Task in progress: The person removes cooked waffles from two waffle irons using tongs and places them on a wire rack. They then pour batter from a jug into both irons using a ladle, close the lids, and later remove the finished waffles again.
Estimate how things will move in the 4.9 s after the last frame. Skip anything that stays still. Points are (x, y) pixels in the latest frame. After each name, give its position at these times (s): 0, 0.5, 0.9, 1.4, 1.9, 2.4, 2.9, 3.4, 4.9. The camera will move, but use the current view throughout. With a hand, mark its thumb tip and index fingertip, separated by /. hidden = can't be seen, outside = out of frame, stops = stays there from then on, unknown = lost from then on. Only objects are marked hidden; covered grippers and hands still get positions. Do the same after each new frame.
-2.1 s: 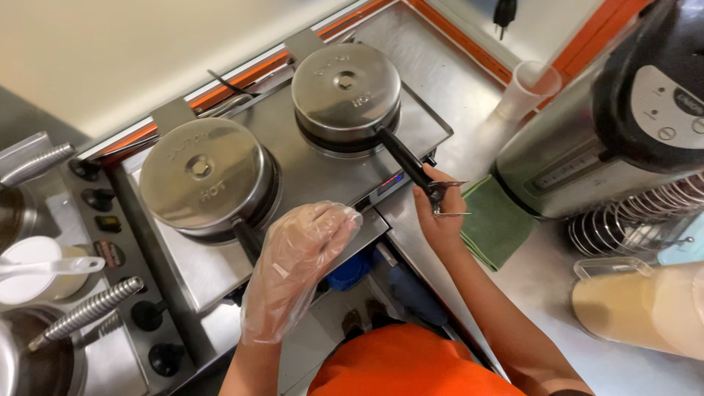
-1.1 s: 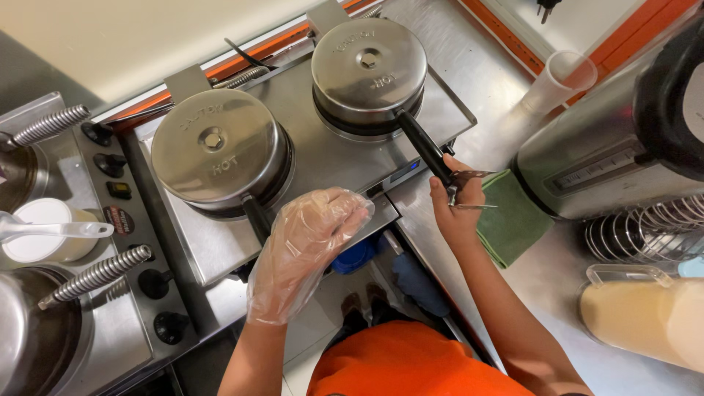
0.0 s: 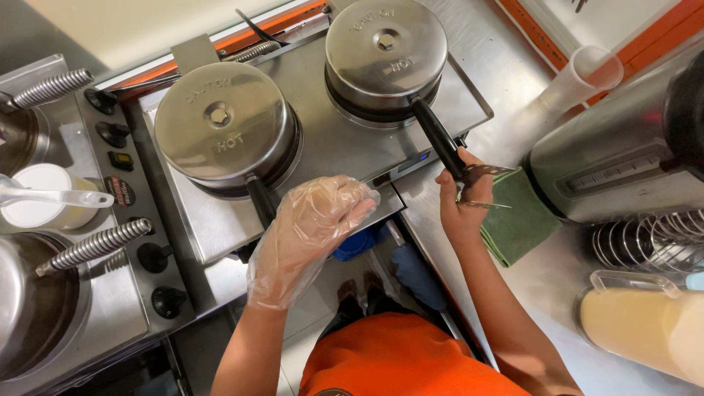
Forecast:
left hand: (374, 203)/(367, 196) (374, 203)/(367, 196) (373, 204)/(368, 198) (368, 206)/(362, 198) (361, 206)/(357, 199) (368, 223)/(367, 211) (368, 229)/(368, 218) (370, 232)/(368, 220) (370, 226)/(363, 207)

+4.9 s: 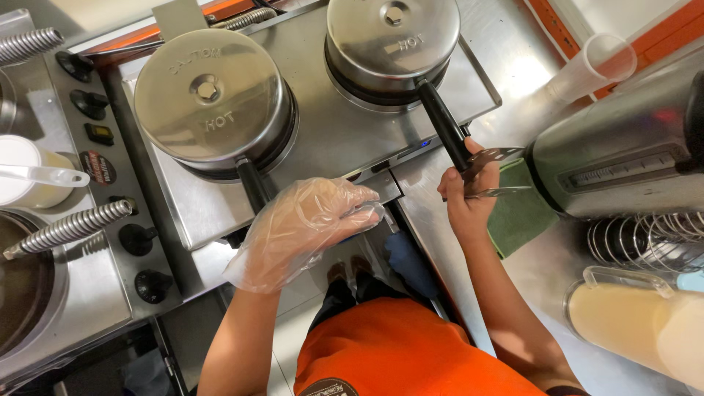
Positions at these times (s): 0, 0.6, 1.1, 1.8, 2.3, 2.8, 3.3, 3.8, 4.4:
metal tongs: (484, 174) (500, 184) (506, 182) (587, 127) (590, 65) (528, 33) (476, 5) outside (494, 10)
round steel waffle iron lid with black handle: (394, 25) (391, 23) (390, 20) outside outside outside outside outside hidden
left hand: (374, 220)/(366, 198) (373, 219)/(368, 197) (371, 220)/(365, 197) (374, 221)/(365, 199) (370, 223)/(363, 204) (373, 220)/(384, 202) (383, 210)/(383, 191) (372, 178)/(371, 164) (394, 64)/(394, 60)
right hand: (452, 169)/(470, 143) (456, 174)/(478, 151) (456, 163)/(481, 140) (482, 107)/(518, 79) (482, 44)/(522, 3) outside outside outside (478, 32)/(485, 32)

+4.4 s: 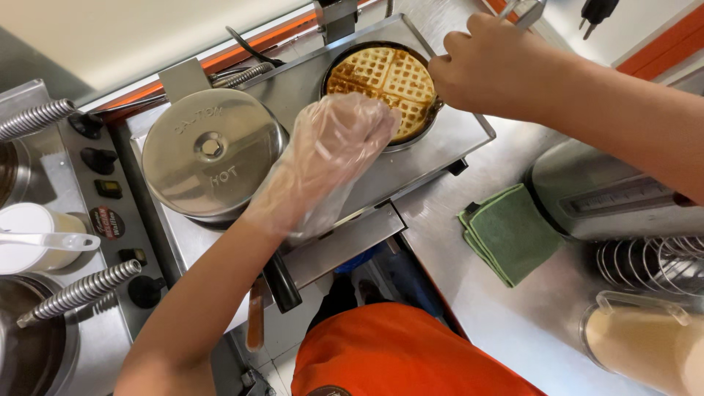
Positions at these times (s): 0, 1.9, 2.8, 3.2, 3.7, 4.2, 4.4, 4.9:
metal tongs: (484, 55) (363, 80) outside outside (329, 273) (361, 250) (359, 243) (395, 198)
round steel waffle iron lid with black handle: (211, 152) (211, 152) (211, 152) (211, 152) (211, 152) (217, 126) (226, 128) (235, 118)
round pale waffle with brown patch: (382, 88) (282, 86) outside outside outside stops
left hand: (392, 125)/(392, 120) (46, 197)/(172, 111) outside outside outside (278, 279)/(203, 267) (306, 251)/(243, 242) (288, 232)/(293, 223)
right hand: (470, 75)/(476, 75) (339, 133)/(322, 106) outside outside (306, 298)/(321, 278) (310, 283)/(332, 259) (320, 279)/(332, 257) (401, 221)/(408, 201)

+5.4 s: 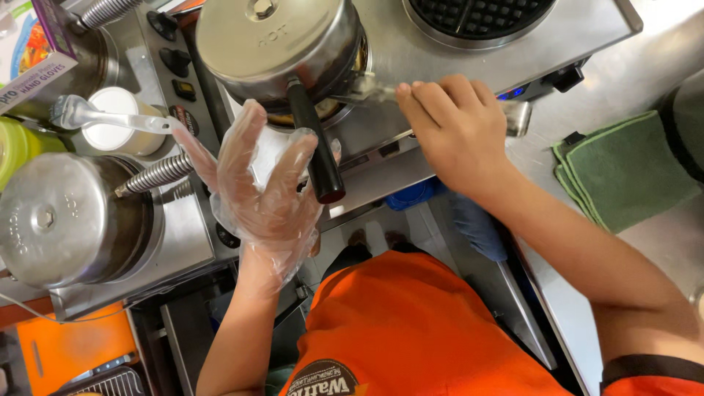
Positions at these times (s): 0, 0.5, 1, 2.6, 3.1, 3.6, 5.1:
metal tongs: (412, 97) (394, 89) (383, 100) (363, 92) (362, 96) (363, 95) outside
round steel waffle iron lid with black handle: (272, 27) (256, 37) (262, 37) hidden hidden hidden outside
round golden-brown waffle: (328, 105) (328, 105) (328, 105) (328, 105) (328, 105) (328, 105) (234, 50)
left hand: (303, 165)/(315, 138) (292, 140)/(287, 121) (301, 120)/(279, 95) unknown
right hand: (410, 108)/(400, 87) (394, 90)/(394, 90) (393, 106)/(385, 84) (378, 118)/(361, 81) (370, 104)/(349, 79) (387, 98)/(359, 72) (398, 27)/(400, 32)

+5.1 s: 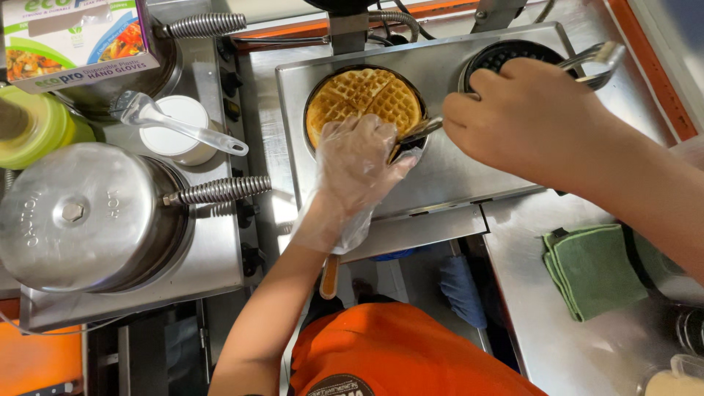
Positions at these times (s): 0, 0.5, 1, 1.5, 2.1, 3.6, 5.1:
metal tongs: (495, 99) (509, 84) (491, 60) (485, 103) (443, 117) (419, 102) outside
round golden-brown waffle: (364, 110) (358, 106) (353, 107) (362, 110) (377, 99) (380, 90) outside
left hand: (409, 156)/(388, 138) (406, 130)/(384, 112) (411, 138)/(387, 127) (366, 137)/(349, 113) (374, 106)/(356, 80) (373, 62)/(368, 40) outside
right hand: (491, 126)/(494, 131) (491, 95)/(497, 103) (476, 73)/(476, 70) (472, 107)/(464, 98) (435, 126)/(431, 109) (411, 110)/(421, 94) outside

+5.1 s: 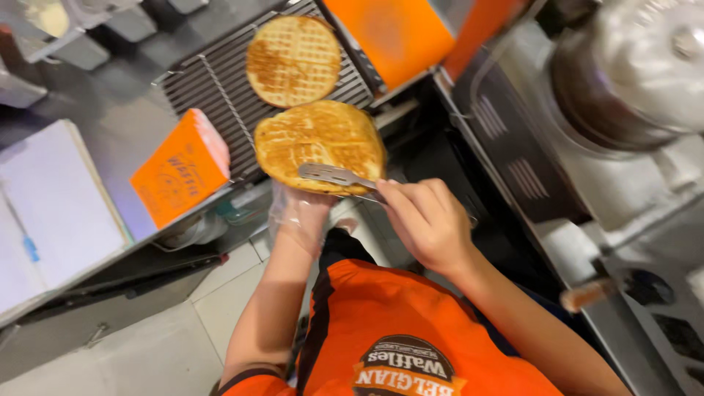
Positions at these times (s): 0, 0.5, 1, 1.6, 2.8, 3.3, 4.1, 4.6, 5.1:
metal tongs: (374, 189) (230, 130) (212, 108) (240, 113) (240, 113) (240, 113) (240, 113) (240, 113) hidden
round golden-brown waffle: (320, 147) (174, 70) (179, 78) (213, 88) (213, 88) (213, 88) (213, 88) (213, 88) hidden
left hand: (287, 136)/(312, 116) (79, 39)/(152, 41) (129, 59)/(123, 43) (275, 149)/(311, 155) (343, 161)/(370, 170) (360, 176)/(379, 190) (338, 192)/(350, 177) (325, 202)/(324, 183) (343, 190)/(348, 161)
right hand: (389, 201)/(382, 182) (232, 136)/(217, 103) (210, 118)/(204, 82) (334, 167)/(335, 172) (376, 208)/(370, 212) (381, 188)/(386, 189) (369, 191)/(374, 161) (340, 170)/(357, 161) (340, 159)/(358, 157)

